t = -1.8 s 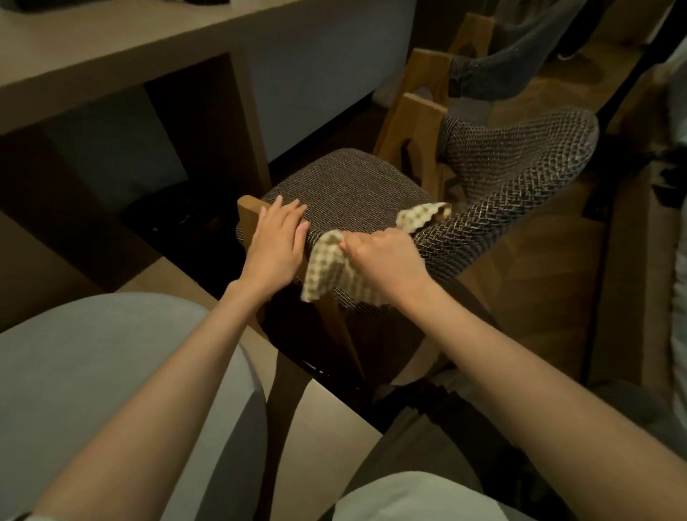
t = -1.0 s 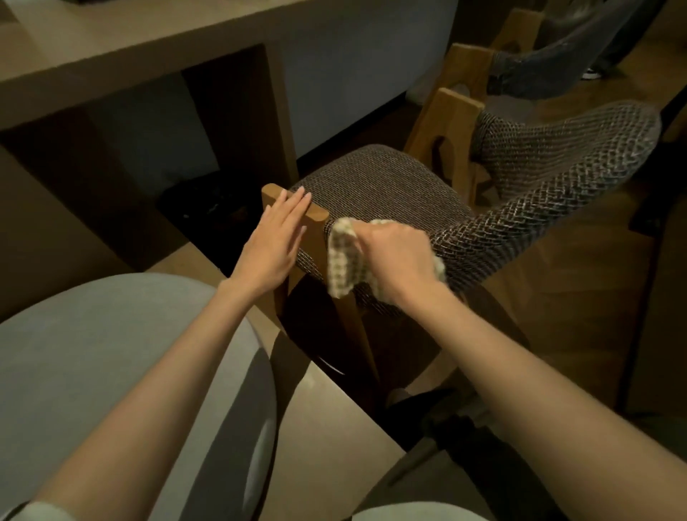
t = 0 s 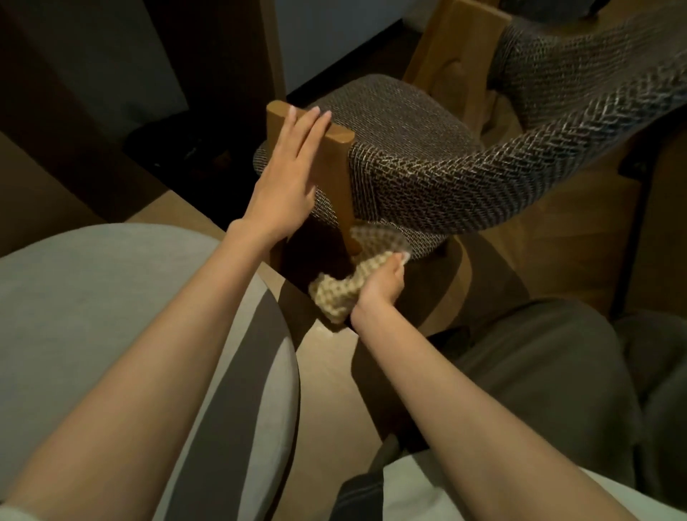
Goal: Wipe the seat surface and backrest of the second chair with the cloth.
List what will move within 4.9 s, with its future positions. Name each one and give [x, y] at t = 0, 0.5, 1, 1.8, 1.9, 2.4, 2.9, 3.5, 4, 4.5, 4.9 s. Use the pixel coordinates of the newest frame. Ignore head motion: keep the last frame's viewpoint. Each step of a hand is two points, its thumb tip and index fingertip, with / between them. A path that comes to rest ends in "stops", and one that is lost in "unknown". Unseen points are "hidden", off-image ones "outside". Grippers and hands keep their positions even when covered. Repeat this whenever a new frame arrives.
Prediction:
green and cream checkered cloth: [356, 277] [376, 247] [381, 249] [361, 274] [364, 276] [329, 215] [333, 213] [334, 215] [378, 153] [426, 133] [520, 79]
left hand: [310, 179]/[322, 111] [312, 177]/[320, 111] [327, 195]/[318, 122] [356, 260]/[356, 246] [351, 260]/[352, 249] [343, 210]/[342, 212] [345, 204]/[348, 204] [345, 214]/[351, 212] [421, 172]/[420, 138] [450, 157]/[458, 138] [542, 97]/[578, 99]
right hand: [394, 256]/[384, 257] [359, 237]/[350, 243] [364, 245]/[354, 252] [365, 244]/[377, 267] [378, 237]/[366, 246] [436, 152]/[440, 164] [430, 148]/[442, 172] [432, 152]/[433, 168] [548, 113]/[529, 114] [531, 85]/[500, 86] [587, 94]/[549, 96]

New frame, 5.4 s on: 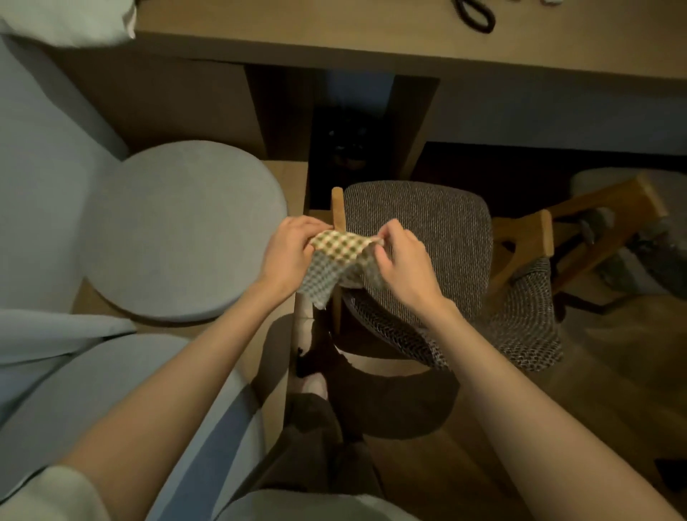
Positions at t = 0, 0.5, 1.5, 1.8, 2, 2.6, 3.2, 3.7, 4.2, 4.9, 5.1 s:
green and cream checkered cloth: [339, 258] [344, 236] [360, 300] [388, 327] [379, 313] [478, 347] [533, 331] [530, 338] [481, 336] [498, 336] [503, 346]
left hand: [314, 237]/[330, 225] [313, 249]/[332, 235] [326, 275]/[327, 257] [339, 295]/[332, 277] [341, 317]/[329, 299] [416, 325]/[387, 304] [458, 336]/[417, 301] [461, 342]/[409, 352] [450, 349]/[405, 348] [472, 357]/[443, 336] [471, 364]/[452, 338]
right hand: [376, 242]/[378, 242] [365, 255]/[361, 250] [359, 319]/[366, 275] [381, 319]/[403, 312] [375, 337]/[387, 313] [480, 376]/[460, 340] [551, 356]/[533, 328] [526, 363]/[500, 346] [476, 342]/[471, 355] [509, 340]/[515, 357] [518, 349]/[514, 355]

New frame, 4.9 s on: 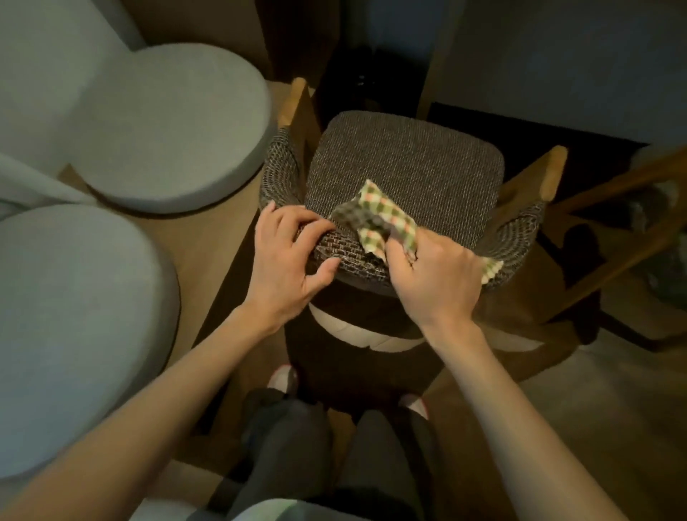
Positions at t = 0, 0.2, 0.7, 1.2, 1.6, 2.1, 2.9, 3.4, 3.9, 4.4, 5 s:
green and cream checkered cloth: [384, 223] [385, 235] [362, 271] [349, 250] [331, 296] [321, 287] [314, 284] [289, 261] [267, 254] [294, 237] [254, 226]
left hand: [338, 241]/[328, 224] [339, 253]/[333, 224] [299, 287]/[305, 238] [275, 288]/[268, 248] [312, 268]/[282, 254] [286, 257]/[277, 255] [336, 272]/[321, 259] [289, 219]/[263, 209] [280, 222]/[260, 218] [257, 190]/[257, 197] [269, 221]/[250, 197]
right hand: [397, 230]/[406, 262] [397, 236]/[405, 260] [379, 300]/[361, 263] [343, 289]/[321, 257] [354, 316]/[342, 292] [346, 293]/[334, 264] [382, 270]/[377, 239] [308, 232]/[315, 215] [297, 227]/[320, 229] [285, 219]/[315, 225] [283, 223]/[313, 224]

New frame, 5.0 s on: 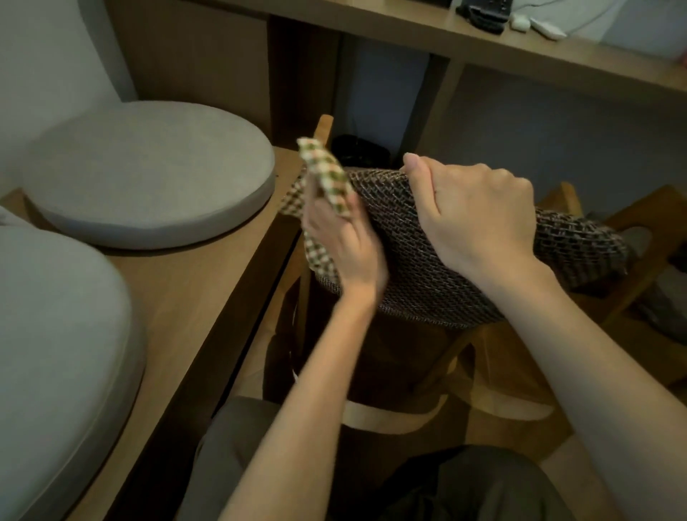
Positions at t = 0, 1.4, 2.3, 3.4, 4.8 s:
green and cream checkered cloth: [320, 204] [459, 309] [599, 274] [479, 289] [612, 280]
left hand: [348, 192]/[319, 171] [479, 295]/[439, 285] [417, 228]/[454, 176] [409, 232]/[452, 178] [541, 231]/[576, 190]
right hand: [416, 150]/[418, 183] [492, 336]/[493, 301] [519, 275]/[561, 256] [446, 306]/[458, 271] [619, 268]/[650, 272]

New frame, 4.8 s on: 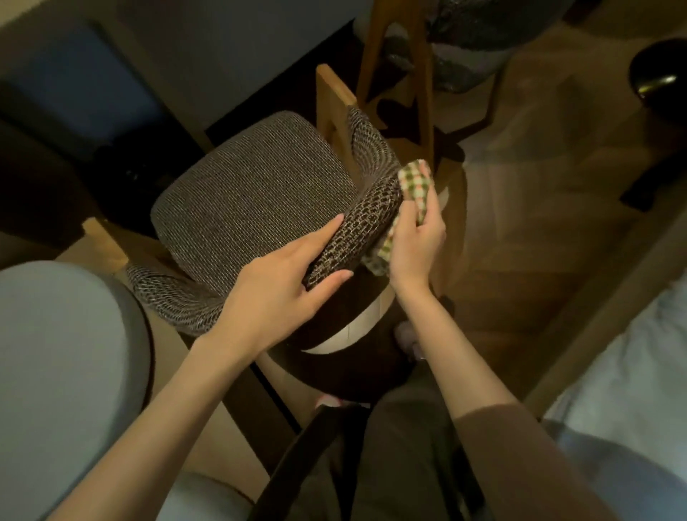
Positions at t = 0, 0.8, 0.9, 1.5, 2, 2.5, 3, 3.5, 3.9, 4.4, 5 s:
green and cream checkered cloth: [408, 204] [367, 266] [372, 277] [368, 288] [371, 293] [357, 280] [362, 270] [359, 275] [379, 252] [388, 228] [370, 242]
left hand: [352, 273]/[343, 208] [304, 320]/[311, 263] [298, 323]/[303, 269] [292, 321]/[273, 273] [265, 317]/[249, 295] [252, 319]/[233, 313] [254, 316]/[233, 311] [247, 319]/[228, 320] [298, 318]/[321, 296] [318, 300]/[343, 273] [305, 304]/[329, 288]
right hand: [406, 201]/[421, 173] [358, 271]/[380, 251] [358, 276]/[378, 252] [350, 278]/[366, 252] [346, 281]/[372, 253] [364, 279]/[343, 284] [349, 277]/[343, 262] [344, 282]/[333, 271] [375, 249]/[365, 238] [387, 225]/[374, 225] [362, 259]/[365, 239]

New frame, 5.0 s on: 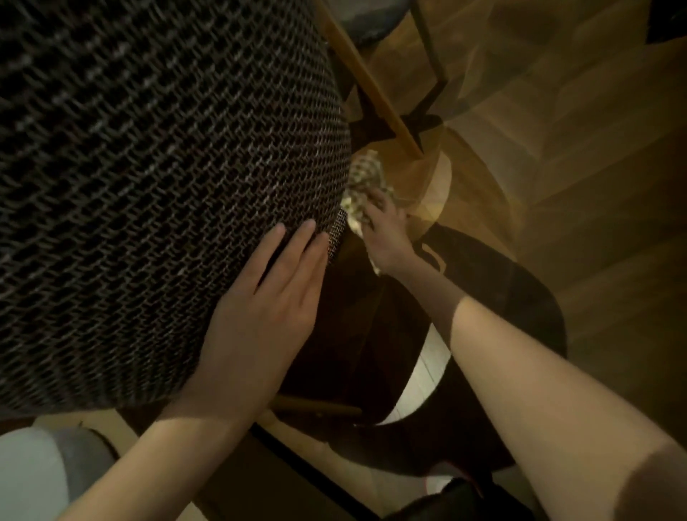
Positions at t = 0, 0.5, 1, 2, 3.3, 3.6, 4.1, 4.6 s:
green and cream checkered cloth: [365, 193] [316, 284] [323, 323] [260, 318] [191, 377] [149, 381] [163, 411] outside
left hand: [283, 285]/[307, 234] [272, 328]/[270, 329] [259, 346]/[263, 351] [20, 440]/outside [17, 448]/outside [14, 428]/outside [22, 455]/outside outside
right hand: [367, 221]/[357, 195] [321, 309]/[306, 297] [331, 331]/[314, 328] [226, 357]/[263, 280] [174, 427]/[154, 395] [132, 427]/[130, 402] [139, 438]/[133, 404] outside

